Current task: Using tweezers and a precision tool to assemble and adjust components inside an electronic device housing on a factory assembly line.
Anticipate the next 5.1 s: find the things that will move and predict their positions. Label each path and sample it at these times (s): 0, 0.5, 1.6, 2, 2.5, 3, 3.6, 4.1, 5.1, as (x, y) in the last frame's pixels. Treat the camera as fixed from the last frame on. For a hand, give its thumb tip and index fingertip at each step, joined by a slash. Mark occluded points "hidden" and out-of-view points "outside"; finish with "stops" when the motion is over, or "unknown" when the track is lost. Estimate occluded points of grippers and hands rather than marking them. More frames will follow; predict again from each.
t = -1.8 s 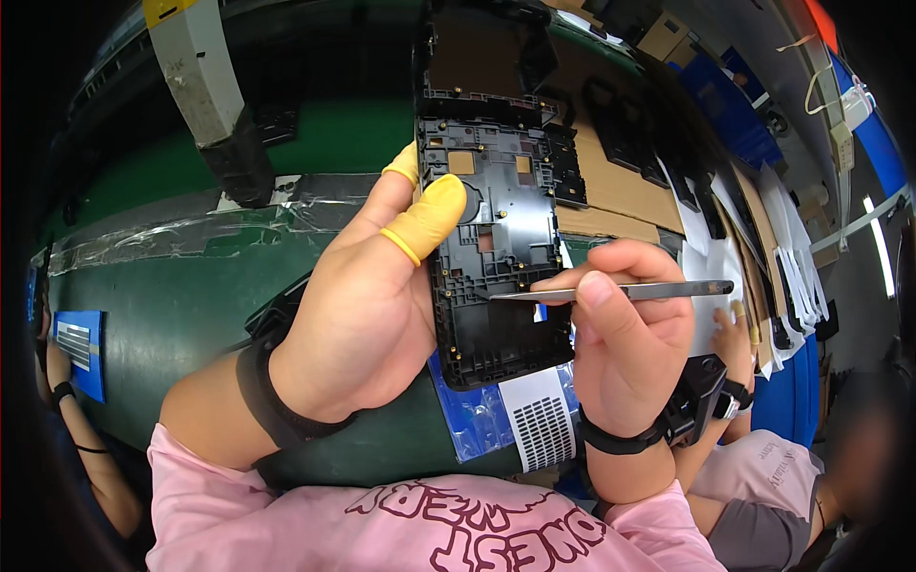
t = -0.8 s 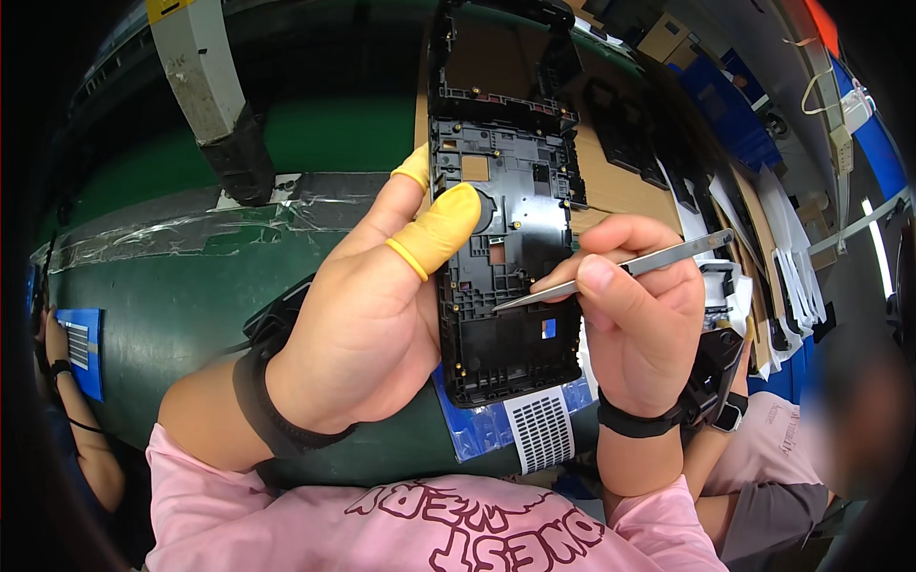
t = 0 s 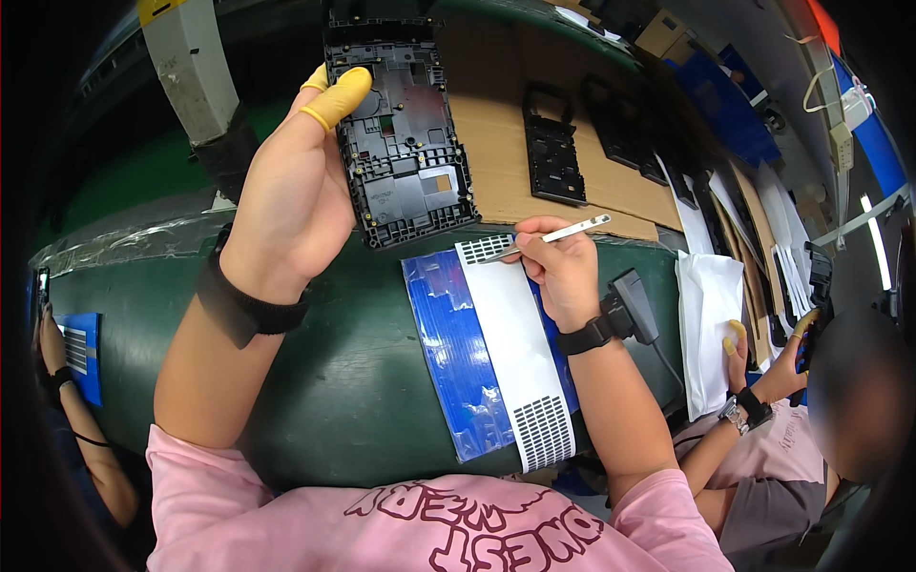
metal tweezers: (548, 237) (549, 236) (604, 252) (607, 255) (658, 259) (638, 259) (573, 227) (588, 236) (633, 293)
black plastic device housing: (395, 114) (406, 128) (496, 206) (498, 213) (437, 90) (428, 87) stops
black plastic device housing: (552, 149) (552, 149) (552, 149) (552, 149) (552, 149) (544, 147) (408, 120) (467, 140) (545, 196)
left hand: (352, 77)/(379, 55) (360, 92)/(389, 84) (436, 164)/(495, 152) (448, 183)/(492, 154) (404, 80)/(375, 49) (514, 132)/(499, 127) (351, 110)/(371, 113) (403, 125)/(424, 114) (460, 185)/(487, 154)
right hand: (519, 238)/(521, 227) (523, 234)/(524, 225) (591, 244)/(583, 204) (586, 250)/(579, 210) (652, 247)/(647, 230) (614, 255)/(608, 244) (547, 228)/(548, 223) (577, 231)/(575, 221) (607, 289)/(608, 259)

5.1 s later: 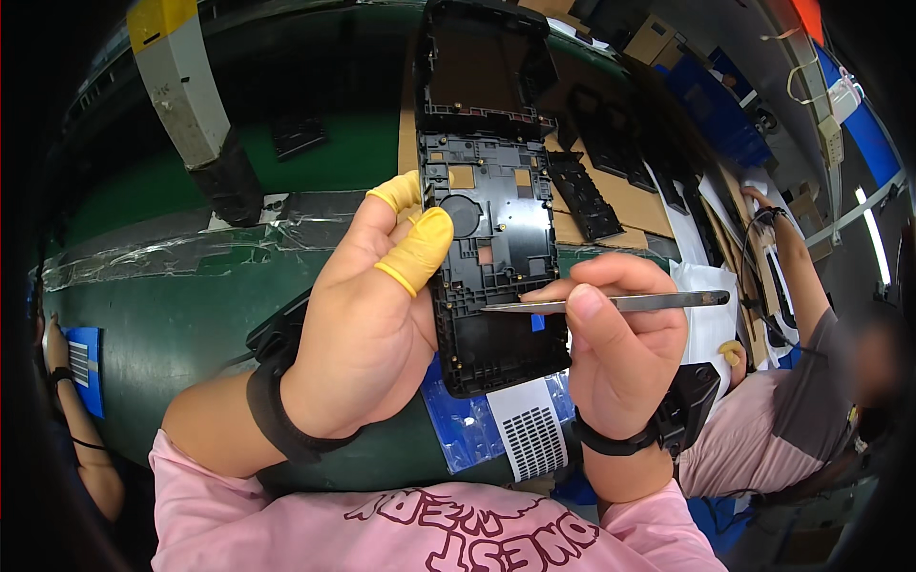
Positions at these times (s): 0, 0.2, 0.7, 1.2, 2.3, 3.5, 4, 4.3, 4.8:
metal tweezers: (607, 303) (610, 303) (572, 237) (532, 250) (598, 253) (597, 251) (688, 266) (714, 328) (684, 301)
black plastic device housing: (491, 214) (493, 215) (401, 116) (383, 118) (492, 198) (486, 199) (485, 199) (427, 116) (438, 120)
black plastic device housing: (580, 190) (580, 190) (580, 190) (580, 190) (580, 190) (580, 190) (580, 190) (580, 190) (598, 193)
left hand: (431, 206)/(461, 173) (455, 219)/(464, 170) (383, 119)/(363, 65) (332, 93)/(350, 77) (432, 184)/(465, 154) (449, 212)/(458, 151) (468, 231)/(455, 167) (384, 103)/(394, 108) (580, 183)/(557, 166)
right hand: (581, 300)/(581, 271) (582, 296)/(585, 265) (538, 235)/(539, 224) (502, 253)/(500, 245) (587, 242)/(587, 203) (575, 244)/(572, 203) (706, 261)/(693, 224) (723, 319)/(717, 294) (675, 290)/(668, 272)

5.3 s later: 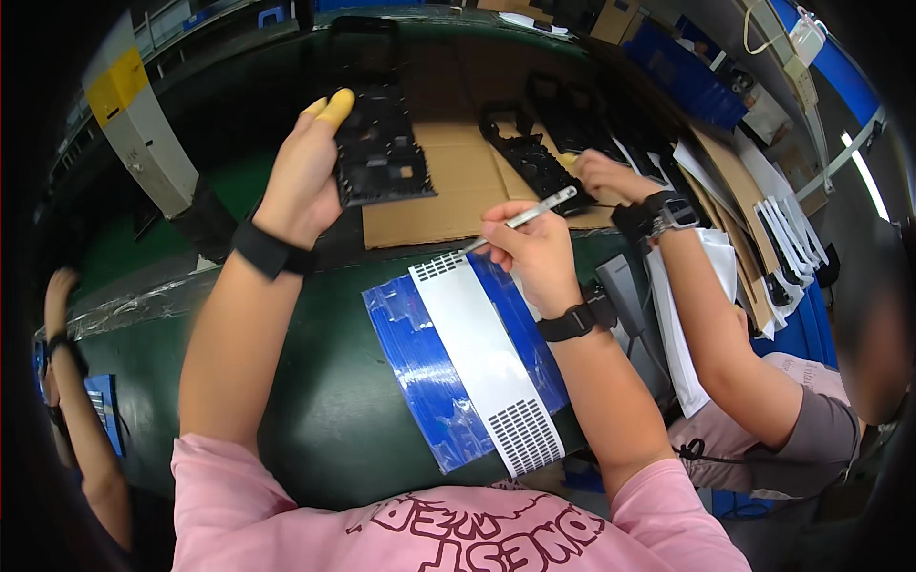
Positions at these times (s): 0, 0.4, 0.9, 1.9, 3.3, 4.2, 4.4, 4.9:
metal tweezers: (518, 220) (510, 234) (510, 233) (539, 260) (504, 237) (525, 203) (518, 207) (519, 213)
black plastic device housing: (375, 129) (345, 150) (351, 165) (377, 191) (313, 139) (413, 189) (406, 188) (395, 189)
left hand: (344, 97)/(359, 94) (320, 126)/(334, 122) (331, 136)/(340, 124) (374, 178)/(408, 152) (286, 115)/(295, 100) (353, 155)/(407, 146) (359, 159)/(403, 143) (353, 163)/(401, 138)
right hand: (488, 225)/(489, 219) (485, 238)/(487, 230) (483, 239)/(483, 231) (523, 259)/(520, 224) (480, 241)/(479, 235) (504, 199)/(502, 168) (505, 200)/(500, 172) unknown

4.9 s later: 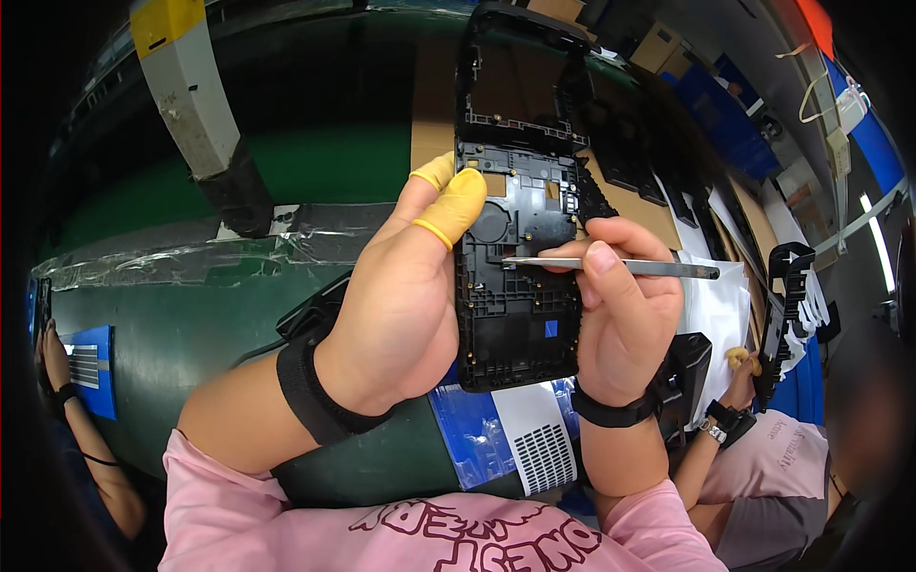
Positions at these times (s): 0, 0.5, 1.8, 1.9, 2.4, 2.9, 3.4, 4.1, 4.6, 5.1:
metal tweezers: (613, 259) (613, 265) (576, 261) (569, 257) (564, 261) (636, 288) (627, 285) (622, 279) (641, 246) (541, 260)
black plastic device housing: (520, 217) (519, 215) (167, 180) stops
black plastic device housing: (593, 193) hidden (465, 142) (447, 143) (453, 158) (522, 198) (523, 198) (524, 198) (458, 119) (399, 109)
left hand: (464, 172)/(511, 155) (503, 237)/(496, 157) (430, 132)/(434, 128) (421, 129)/(432, 126) (430, 147)/(447, 144) (486, 188)/(502, 171) unknown

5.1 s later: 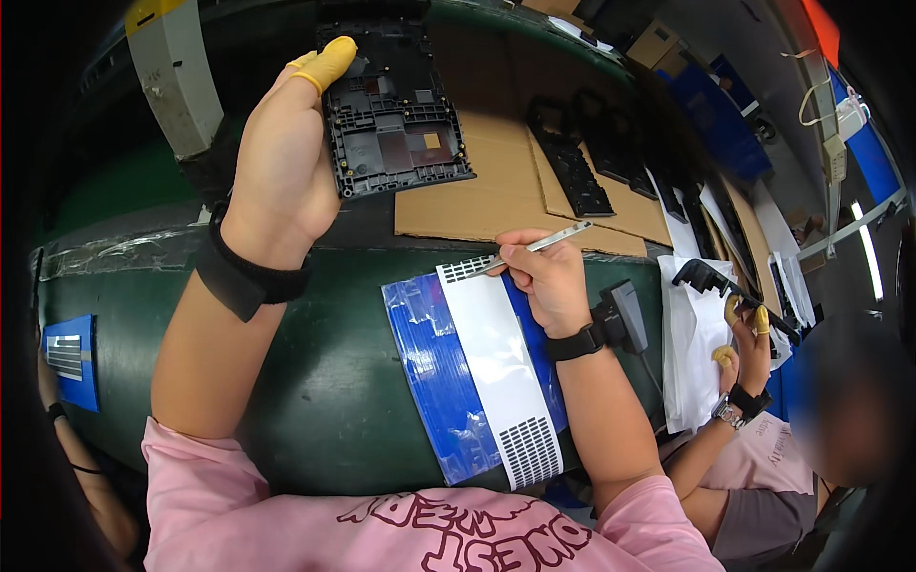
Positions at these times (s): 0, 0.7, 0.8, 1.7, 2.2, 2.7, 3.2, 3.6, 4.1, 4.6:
metal tweezers: (530, 249) (582, 243) (641, 248) (625, 242) (623, 239) (729, 338) (557, 241) (543, 242) (611, 252) (610, 256)
black plastic device housing: (389, 86) (431, 126) (471, 143) (526, 190) (513, 185) (345, 52) (329, 131) stops
black plastic device housing: (568, 163) (568, 163) (568, 163) (568, 163) (568, 163) (568, 163) (468, 137) (416, 110) (486, 166) (513, 183)
left hand: (345, 52)/(361, 50) (411, 99)/(412, 87) (449, 127)/(458, 113) (486, 189)/(501, 155) (492, 217)/(484, 150) (384, 79)/(360, 62) (454, 105)/(429, 80) (382, 85)/(380, 80) (455, 149)/(464, 138) (467, 162)/(482, 144)
right hand: (507, 248)/(505, 240) (572, 237)/(565, 217) (643, 238)/(635, 203) (617, 231)/(605, 191) (609, 228)/(605, 190) (730, 328)/(730, 293) (533, 243)/(529, 232) (520, 242)/(519, 233) (600, 246)/(593, 216) (601, 248)/(589, 215)

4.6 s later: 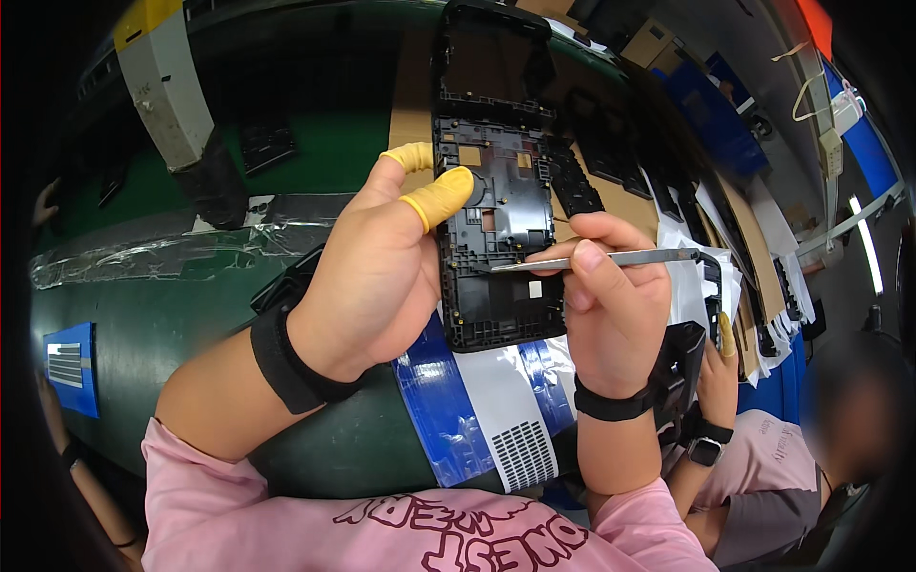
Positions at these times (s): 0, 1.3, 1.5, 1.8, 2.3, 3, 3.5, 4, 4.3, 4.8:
metal tweezers: (597, 260) (620, 225) (524, 249) (512, 252) (574, 252) (594, 240) (599, 232) (599, 231) (600, 226) (606, 220)
black plastic device housing: (497, 189) (447, 119) (383, 108) (366, 112) (405, 149) (465, 179) (499, 198) stops
left hand: (450, 168)/(466, 149) (442, 162)/(411, 64) (385, 78)/(371, 43) (332, 61)/(357, 54) (396, 107)/(399, 91) unknown
right hand: (587, 252)/(576, 219) (610, 216)/(602, 191) (502, 250)/(499, 239) (487, 256)/(485, 247) (563, 250)/(551, 221) (587, 226)/(576, 194) (585, 219)/(574, 188) (586, 218)/(577, 183) (583, 215)/(574, 181) (598, 208)/(587, 176)

